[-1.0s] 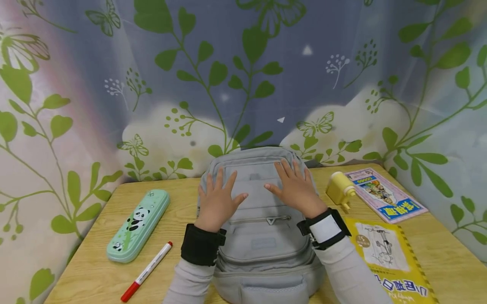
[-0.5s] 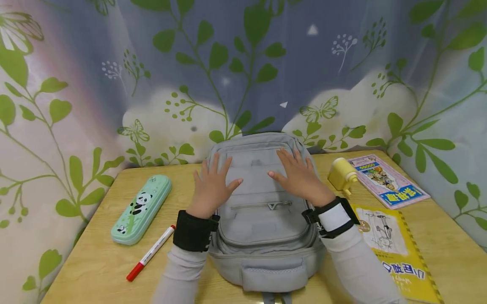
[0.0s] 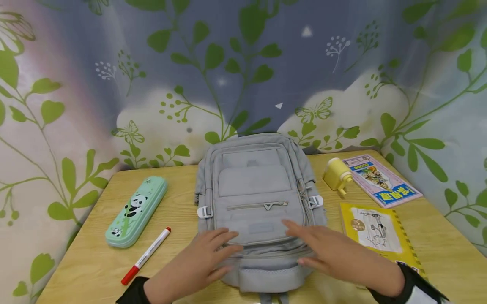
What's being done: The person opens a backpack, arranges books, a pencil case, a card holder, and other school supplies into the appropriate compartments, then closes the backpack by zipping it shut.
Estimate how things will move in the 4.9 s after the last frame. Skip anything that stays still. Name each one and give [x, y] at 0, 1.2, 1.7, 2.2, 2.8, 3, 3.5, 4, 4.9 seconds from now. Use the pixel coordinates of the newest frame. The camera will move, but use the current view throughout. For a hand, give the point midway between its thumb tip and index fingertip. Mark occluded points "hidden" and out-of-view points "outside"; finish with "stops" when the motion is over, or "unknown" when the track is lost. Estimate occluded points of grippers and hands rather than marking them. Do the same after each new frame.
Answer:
left hand: [239, 249] [250, 249] [246, 249] unknown
right hand: [288, 235] [315, 210] [324, 212] [328, 220] [329, 221] [332, 218] [344, 236] [318, 276] [304, 247]

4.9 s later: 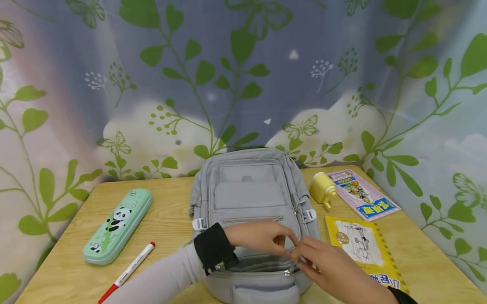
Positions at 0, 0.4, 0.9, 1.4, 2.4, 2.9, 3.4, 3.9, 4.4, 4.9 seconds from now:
pink book: [362, 194] [362, 194] [362, 194] [362, 194] [362, 194] [362, 194] [362, 194] [360, 193] [359, 185] [358, 172]
left hand: [289, 245] [279, 274] [242, 276] [188, 248] [191, 225] [227, 220] [240, 209] [238, 218] [237, 220] [239, 209]
right hand: [292, 259] [285, 267] [288, 274] [292, 276] [278, 281] [272, 237] [310, 171] [371, 195] unknown

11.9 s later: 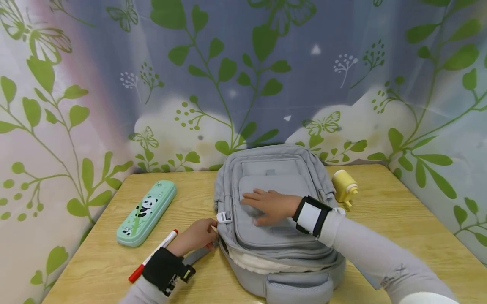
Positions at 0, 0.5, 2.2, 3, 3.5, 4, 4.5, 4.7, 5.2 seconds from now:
left hand: [220, 228] [215, 248] [261, 278] [280, 275] [267, 273] [264, 281] [276, 222] [284, 202] [285, 195]

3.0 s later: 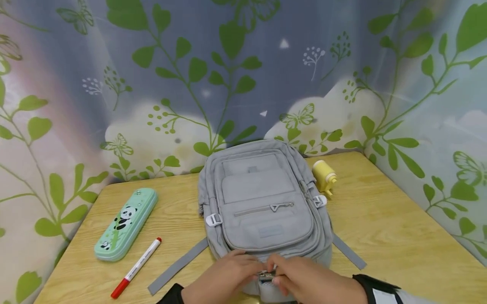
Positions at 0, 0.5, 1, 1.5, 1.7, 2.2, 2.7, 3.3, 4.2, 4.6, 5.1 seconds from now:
gray backpack: [265, 216] [261, 217] [261, 217] [261, 217] [260, 218] stops
left hand: [263, 271] [251, 271] [247, 279] [255, 219] [264, 198] [266, 191] [267, 189] [267, 189] [284, 250] [280, 257] [260, 252]
right hand: [270, 275] [327, 249] [327, 203] [316, 194] [305, 203] [309, 199] [323, 220] [288, 265] [287, 248] [288, 240] [286, 244]

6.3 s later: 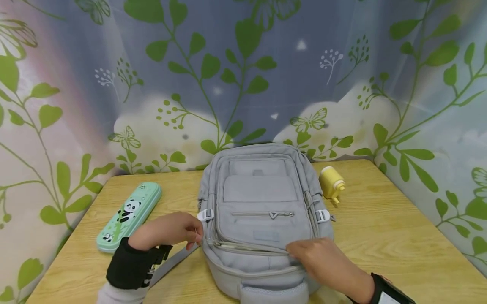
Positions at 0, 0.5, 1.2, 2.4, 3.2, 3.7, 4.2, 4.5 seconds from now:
yellow pencil sharpener: [332, 182] [332, 182] [332, 182] [330, 178] [256, 202] hidden hidden hidden
left hand: [201, 236] [203, 227] [221, 230] [250, 186] [252, 178] [255, 180] [251, 184] [251, 198]
right hand: [289, 248] [291, 250] [285, 235] [328, 174] [256, 201] unknown

